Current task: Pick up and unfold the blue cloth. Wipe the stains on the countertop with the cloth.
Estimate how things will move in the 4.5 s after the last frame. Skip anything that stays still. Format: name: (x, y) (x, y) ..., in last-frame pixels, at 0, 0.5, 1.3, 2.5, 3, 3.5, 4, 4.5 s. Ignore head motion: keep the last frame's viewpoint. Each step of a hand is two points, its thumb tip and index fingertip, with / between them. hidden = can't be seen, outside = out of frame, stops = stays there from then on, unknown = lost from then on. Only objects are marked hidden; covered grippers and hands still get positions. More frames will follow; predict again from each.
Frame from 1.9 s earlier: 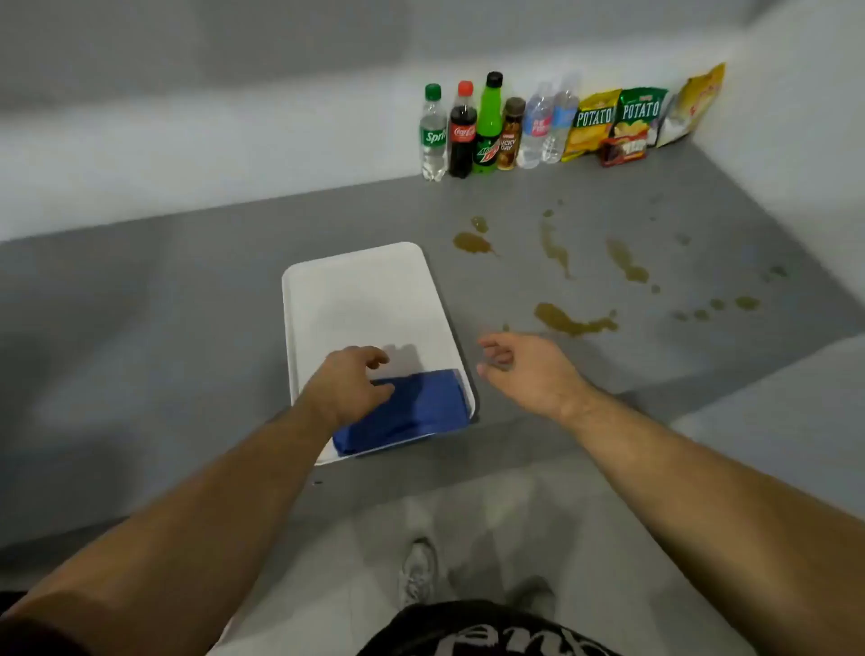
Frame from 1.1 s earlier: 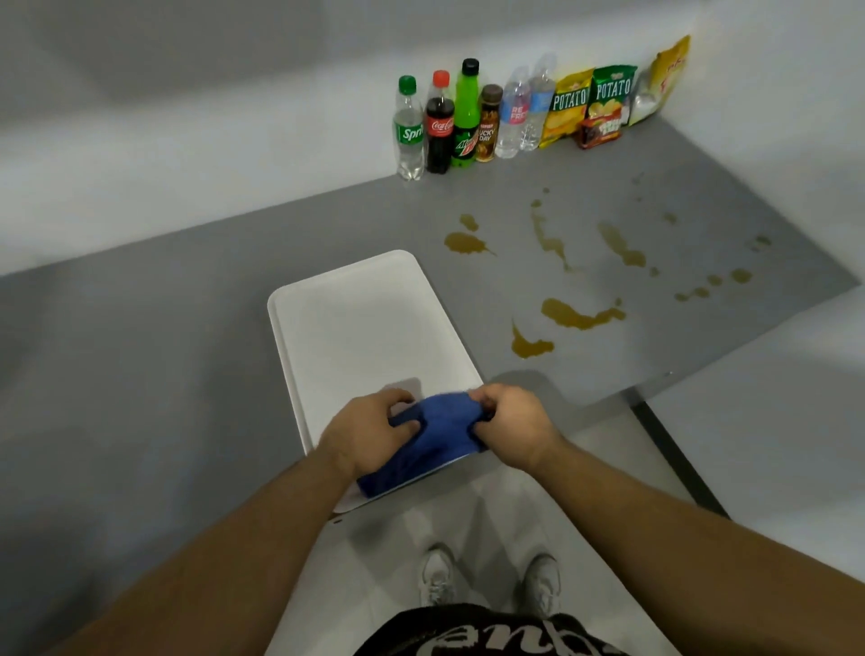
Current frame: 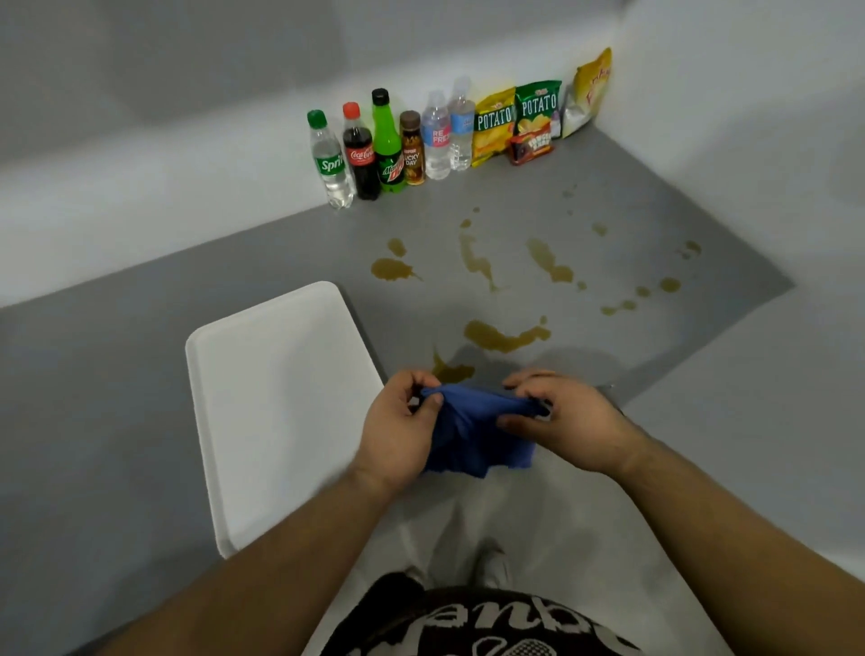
blue cloth: (476, 427) (474, 427) (464, 403) (455, 370) (446, 370) (437, 373) (441, 349) (441, 324)
left hand: (434, 397)/(438, 391) (417, 403)/(417, 395) (382, 369)/(374, 349) (378, 368)/(374, 343) (374, 341)/(367, 322) (368, 332)/(366, 316) (363, 332)/(362, 318) (365, 331)/(364, 311)
right hand: (500, 420)/(512, 418) (515, 382)/(497, 371) (427, 421)/(431, 383) (416, 378)/(426, 334) (404, 374)/(416, 335) (402, 374)/(409, 339) (409, 344)/(423, 311) (410, 322)/(414, 292)

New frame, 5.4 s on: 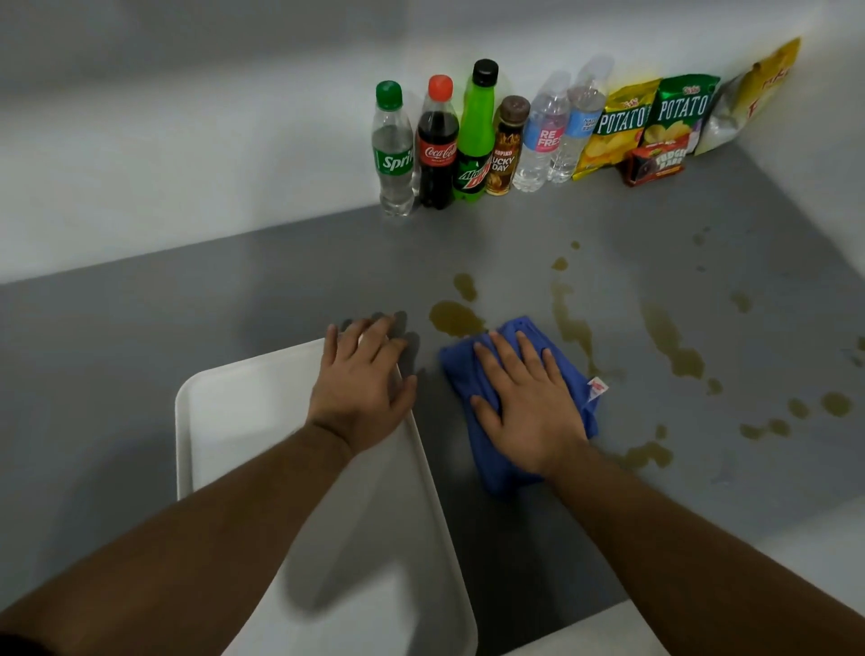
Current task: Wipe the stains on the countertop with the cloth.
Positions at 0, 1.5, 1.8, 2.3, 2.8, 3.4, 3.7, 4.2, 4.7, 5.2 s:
blue cloth: (518, 400) (509, 349) (493, 313) (483, 290) (476, 289) (460, 296) (479, 312) (466, 304) (471, 340) (477, 392)
left hand: (411, 377)/(400, 343) (391, 357)/(376, 324) (392, 359)/(377, 324) (391, 357)/(377, 322) (388, 358)/(376, 325) (382, 351)/(375, 325) stops
right hand: (477, 393)/(484, 343) (480, 346)/(473, 304) (458, 303)/(465, 264) (446, 279)/(454, 247) (438, 277)/(451, 244) (418, 287)/(439, 253) (449, 314)/(438, 277) (437, 309)/(428, 272) (429, 344)/(434, 301) (439, 389)/(444, 346)

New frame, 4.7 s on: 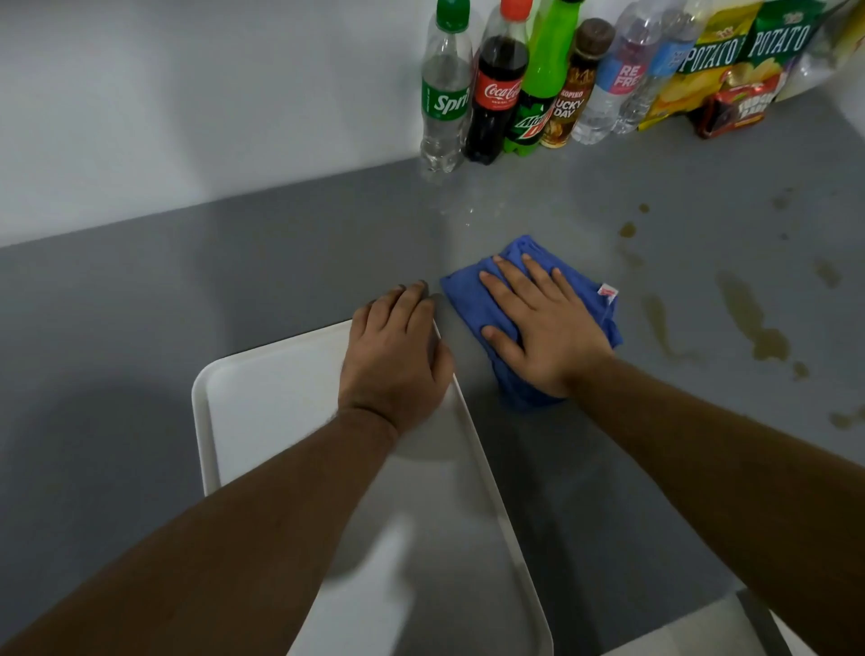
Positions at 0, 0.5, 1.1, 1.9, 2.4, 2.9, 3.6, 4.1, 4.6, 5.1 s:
blue cloth: (534, 319) (543, 379) (596, 487) (713, 548) (727, 541) (749, 534) (788, 502) (785, 500) (761, 480) (748, 450)
left hand: (435, 335)/(423, 300) (434, 336)/(425, 304) (443, 342)/(429, 305) (576, 444)/(553, 394) (574, 443)/(553, 391) (572, 443)/(551, 390) (585, 443)/(557, 386) (586, 446)/(557, 383) (573, 441)/(550, 387) (573, 438)/(549, 385)
right hand: (486, 325)/(489, 273) (500, 376)/(503, 325) (553, 480)/(554, 419) (666, 556)/(663, 484) (668, 552)/(672, 479) (697, 548)/(693, 482) (736, 484)/(731, 422) (737, 485)/(729, 421) (706, 469)/(698, 405) (698, 441)/(698, 382)

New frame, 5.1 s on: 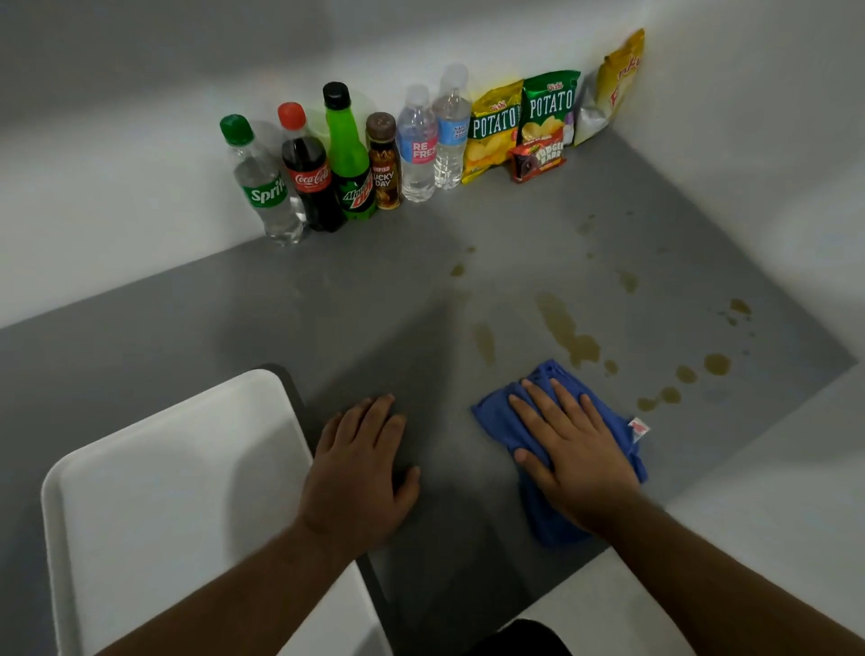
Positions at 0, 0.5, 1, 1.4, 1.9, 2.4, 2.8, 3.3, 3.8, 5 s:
blue cloth: (560, 445) (535, 427) (523, 395) (501, 350) (490, 327) (480, 303) (496, 288) (488, 270) (485, 272) (498, 302)
left hand: (412, 463)/(393, 418) (421, 366)/(403, 334) (411, 355)/(396, 324) stops
right hand: (519, 445)/(518, 392) (493, 432)/(487, 383) (485, 398)/(480, 353) (456, 342)/(465, 300) (447, 313)/(457, 279) (437, 291)/(449, 258) (460, 279)/(460, 248) (455, 269)/(449, 237) (458, 278)/(444, 248) (464, 295)/(469, 261)

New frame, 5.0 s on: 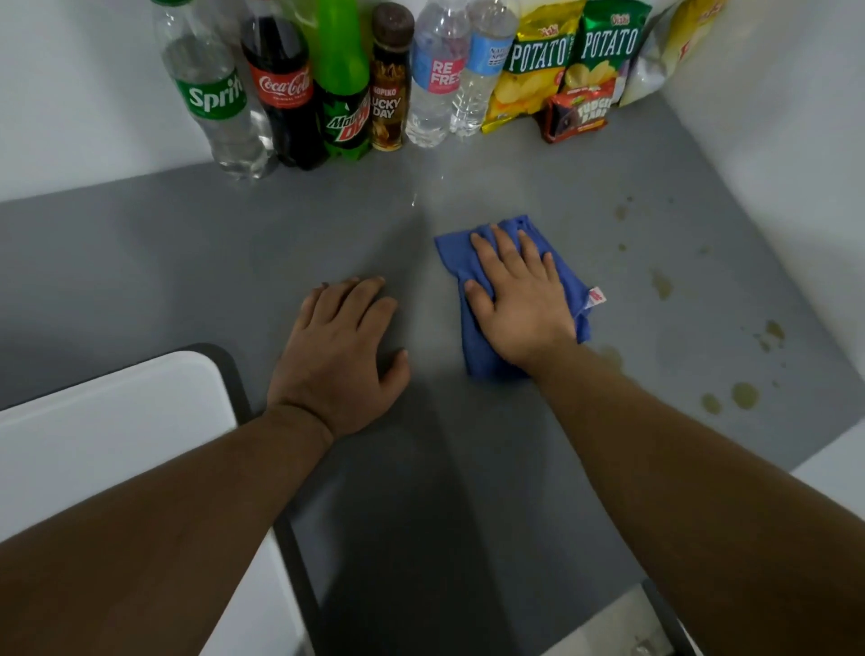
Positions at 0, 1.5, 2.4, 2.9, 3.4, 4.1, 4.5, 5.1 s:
blue cloth: (512, 295) (624, 514) (615, 415) (651, 453) (681, 478) (703, 497) (727, 483) (726, 490)
left hand: (399, 352)/(382, 306) (493, 422)/(496, 383) (504, 431)/(504, 394) (499, 430)/(500, 395) (504, 434)/(502, 397) (618, 441)/(617, 404) (626, 446)/(617, 407) (628, 456)/(623, 415)
right hand: (472, 280)/(481, 236) (580, 503)/(575, 442) (575, 390)/(591, 343) (616, 419)/(634, 374) (645, 446)/(656, 398) (671, 489)/(670, 430) (695, 460)/(701, 409) (689, 473)/(690, 418)

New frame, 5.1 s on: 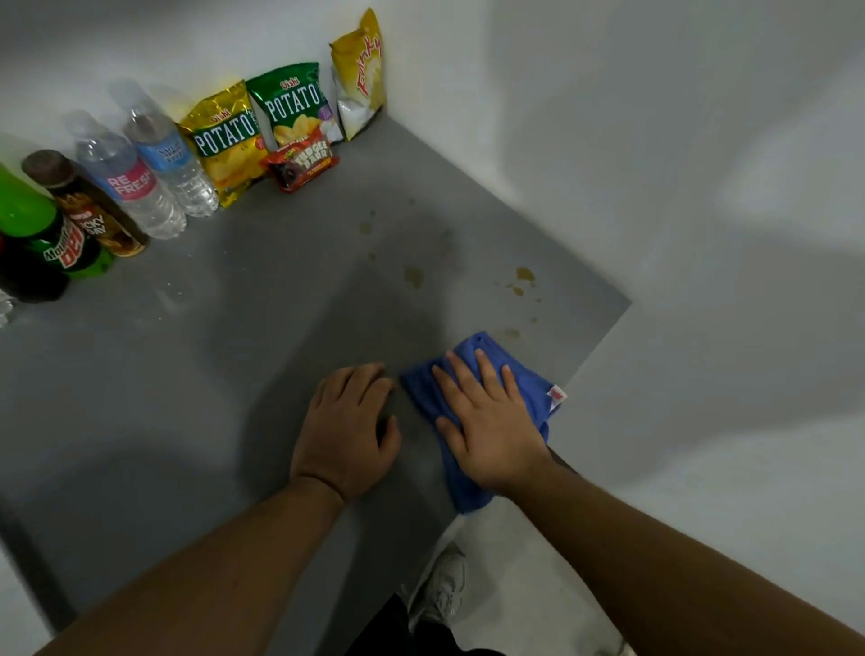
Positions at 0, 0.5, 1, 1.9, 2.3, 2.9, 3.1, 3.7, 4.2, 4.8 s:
blue cloth: (480, 415) (478, 399) (492, 383) (541, 342) (560, 337) (564, 311) (529, 305) (498, 310) (456, 299) (419, 304)
left hand: (387, 421)/(382, 388) (389, 422)/(386, 389) (390, 423)/(386, 389) (432, 367)/(427, 334) (435, 362)/(428, 335) (436, 361)/(429, 336) (437, 360)/(428, 336) (436, 358)/(429, 335) (361, 323)/(358, 308) (325, 314)/(322, 295)
right hand: (441, 414)/(440, 367) (434, 394)/(439, 348) (450, 374)/(456, 333) (506, 335)/(503, 298) (533, 344)/(523, 305) (533, 307)/(523, 275) (490, 299)/(489, 265) (462, 310)/(455, 276) (413, 297)/(414, 261) (382, 311)/(373, 276)

